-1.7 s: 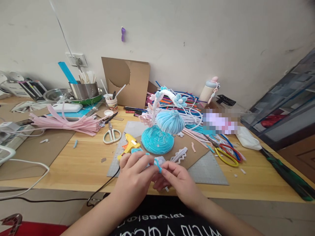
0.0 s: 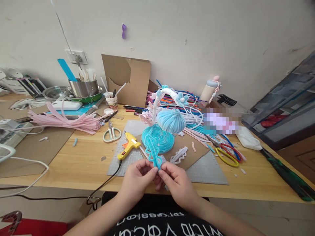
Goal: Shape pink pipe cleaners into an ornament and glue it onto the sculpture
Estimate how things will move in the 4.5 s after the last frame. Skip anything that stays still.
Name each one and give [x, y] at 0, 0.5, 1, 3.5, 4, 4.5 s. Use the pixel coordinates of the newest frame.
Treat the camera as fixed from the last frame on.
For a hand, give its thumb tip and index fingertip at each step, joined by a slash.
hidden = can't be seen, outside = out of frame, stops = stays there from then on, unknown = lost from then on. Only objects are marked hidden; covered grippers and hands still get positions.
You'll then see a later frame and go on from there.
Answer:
blue zigzag pipe cleaner ornament: [154, 155] [155, 156] [148, 157] [111, 144] [120, 139] [112, 137]
left hand: [160, 168]/[156, 171] [162, 170]/[157, 174] [157, 166]/[155, 167] [125, 151]/[123, 153] [130, 152]/[128, 150] [123, 151]/[120, 149]

